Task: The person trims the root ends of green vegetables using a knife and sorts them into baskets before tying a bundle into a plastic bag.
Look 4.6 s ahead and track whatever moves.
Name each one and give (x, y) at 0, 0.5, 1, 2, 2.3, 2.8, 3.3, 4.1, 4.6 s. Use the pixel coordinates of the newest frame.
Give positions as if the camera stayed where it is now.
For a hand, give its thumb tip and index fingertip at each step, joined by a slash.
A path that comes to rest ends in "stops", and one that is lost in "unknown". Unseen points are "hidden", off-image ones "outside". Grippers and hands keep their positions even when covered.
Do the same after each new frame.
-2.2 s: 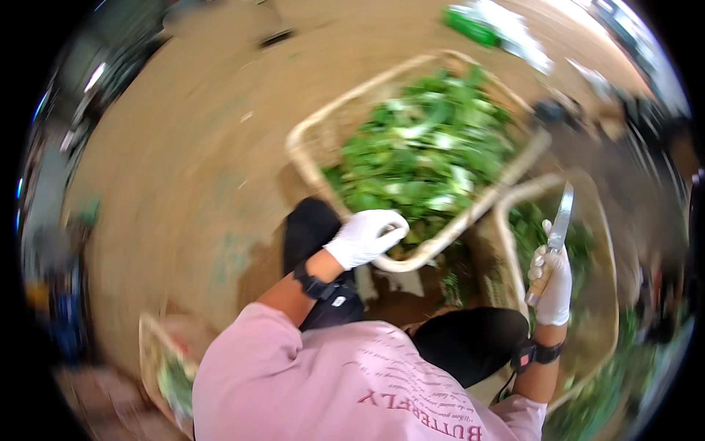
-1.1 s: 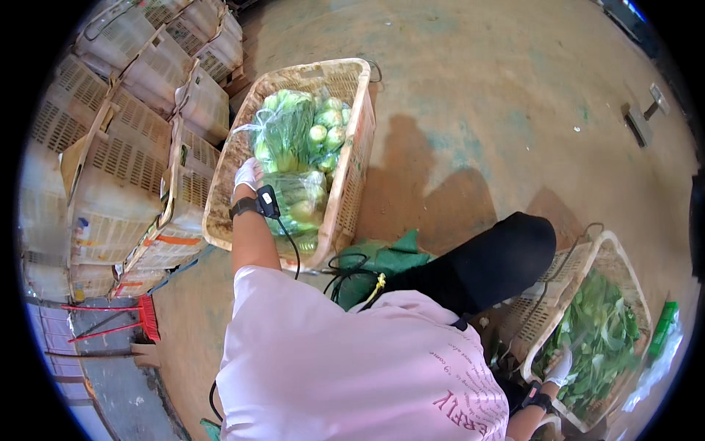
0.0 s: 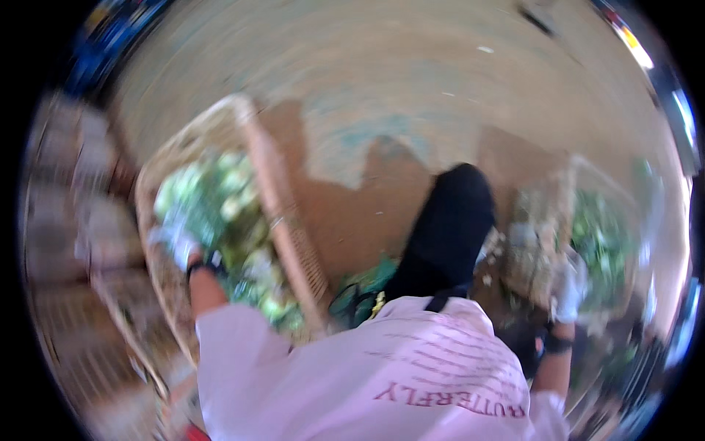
clear plastic bag of bok choy: (195, 203) (201, 227) (432, 140) (594, 303) (597, 305) (593, 304) (599, 304) (605, 310) (599, 310)
left hand: (178, 221)/(167, 228) (176, 213)/(183, 204) (471, 27)/(432, 1) (590, 304)/(592, 299) (589, 308)/(593, 299) (583, 307)/(587, 300) (585, 313)/(591, 304) (582, 315)/(589, 315) (581, 318)/(580, 314)
right hand: (566, 265)/(566, 253) (477, 279)/(476, 281) (475, 289)/(473, 291) (608, 337)/(613, 322) (626, 326)/(621, 325) (587, 332)/(596, 323) (613, 335)/(602, 325) (607, 347)/(596, 350) (650, 303)/(647, 286)

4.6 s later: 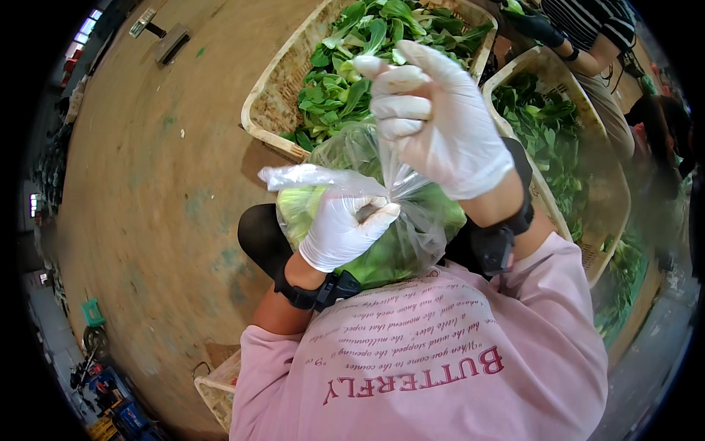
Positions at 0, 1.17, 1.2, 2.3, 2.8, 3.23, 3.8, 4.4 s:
clear plastic bag of bok choy: (372, 205) (390, 198) (389, 199) (379, 200) (383, 196) stops
left hand: (395, 213)/(389, 212) (338, 239)/(323, 245) (340, 241)/(328, 246) (369, 173)/(373, 175) (362, 182)/(366, 179) (373, 192)/(368, 181) (373, 188)/(372, 176) (380, 192)/(380, 181)
right hand: (412, 47)/(361, 67) (495, 102)/(480, 129) (494, 100)/(483, 129) (412, 141)/(413, 140) (386, 182)/(395, 176) (385, 182)/(392, 176) (389, 179)/(393, 173) (387, 187)/(391, 187)

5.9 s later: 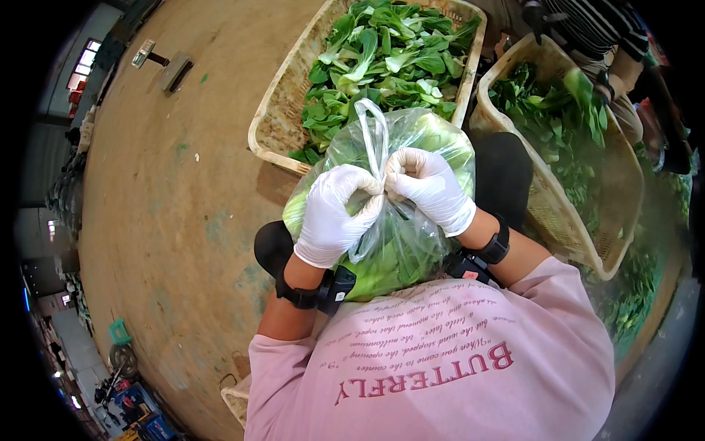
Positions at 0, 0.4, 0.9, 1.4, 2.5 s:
left hand: (378, 199)/(375, 189) (376, 199)/(374, 189) (381, 210)/(375, 203) (380, 215)/(371, 217) (373, 229)/(370, 204)
right hand: (387, 183)/(387, 179) (391, 192)/(393, 185) (394, 179)/(395, 172) (395, 169)/(395, 161) (439, 210)/(400, 171)

